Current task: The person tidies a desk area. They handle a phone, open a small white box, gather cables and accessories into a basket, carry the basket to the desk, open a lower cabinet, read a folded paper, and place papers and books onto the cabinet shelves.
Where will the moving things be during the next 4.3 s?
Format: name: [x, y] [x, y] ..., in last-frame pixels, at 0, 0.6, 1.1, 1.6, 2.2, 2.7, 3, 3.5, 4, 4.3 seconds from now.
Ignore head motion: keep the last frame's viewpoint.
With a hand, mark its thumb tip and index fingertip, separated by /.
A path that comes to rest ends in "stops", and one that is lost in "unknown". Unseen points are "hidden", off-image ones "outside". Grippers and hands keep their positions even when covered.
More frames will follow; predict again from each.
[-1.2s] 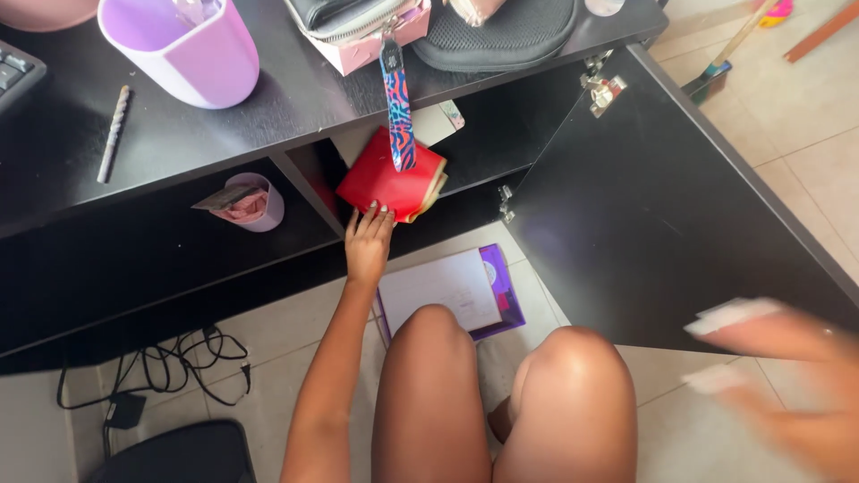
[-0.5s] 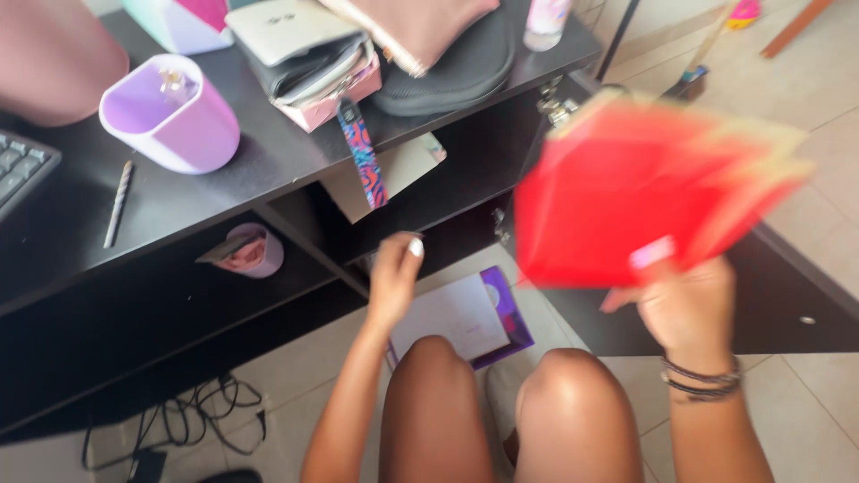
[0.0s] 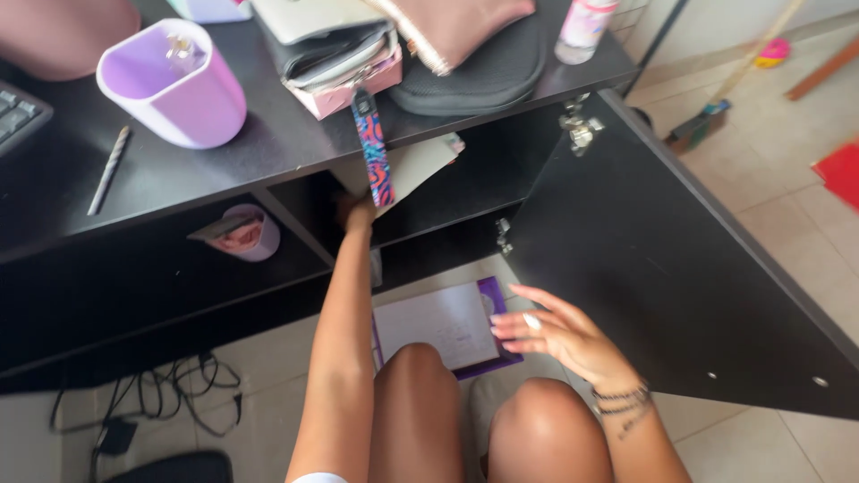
folded white printed paper: [403, 168] [472, 252] [475, 265] [490, 274] [377, 210] [358, 195] [345, 193] [448, 274] [474, 292] [447, 283]
white floral notebook: [427, 157] [454, 220] [449, 235] [460, 226] [400, 193] stops
blue cartoon packet: hidden [372, 190] [386, 182] [412, 288] [491, 295] hidden hidden hidden hidden hidden
left hand: [376, 188]/[343, 198] [415, 271]/[399, 263] [381, 221]/[380, 215] [395, 363]/[386, 357] [418, 336]/[413, 316] [374, 231]/[346, 200] [353, 216]/[345, 186] [434, 316]/[427, 291] [496, 410]/[443, 292] [414, 318]/[437, 298]
right hand: [533, 325]/[511, 288] [478, 255]/[471, 248] [481, 269]/[477, 259] [485, 280]/[482, 267] [526, 323]/[521, 299] [539, 288]/[523, 252] [470, 287]/[462, 270] [503, 281]/[487, 277] [501, 291]/[486, 291] [511, 299]/[505, 302]

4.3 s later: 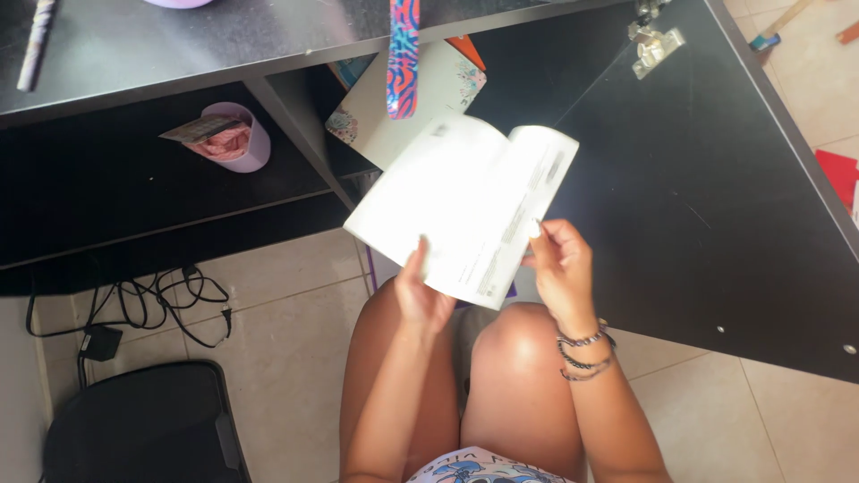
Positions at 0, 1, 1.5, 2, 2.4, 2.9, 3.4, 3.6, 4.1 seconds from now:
folded white printed paper: [463, 208] [446, 215] [453, 227] outside outside outside [45, 42] stops
white floral notebook: [405, 107] [405, 107] [405, 107] [405, 107] [405, 107] [405, 107] [463, 131] [477, 153] [476, 159]
orange colorful book: [464, 52] [464, 52] [464, 52] [464, 52] [464, 52] [464, 52] [464, 52] [412, 76] [381, 119]
left hand: [426, 242]/[449, 224] [388, 230]/[404, 216] [376, 259]/[404, 241] [92, 291]/[30, 314] outside [63, 82]/outside [385, 128]/[357, 108] [382, 71]/[335, 62] [360, 145]/[319, 127]
right hand: [533, 230]/[525, 233] [497, 225]/[521, 188] [491, 234]/[511, 211] [515, 225]/[495, 204] [469, 254]/[477, 216] [437, 178]/[428, 188] [484, 182]/[472, 184] [497, 206]/[486, 209] [499, 214]/[488, 214]

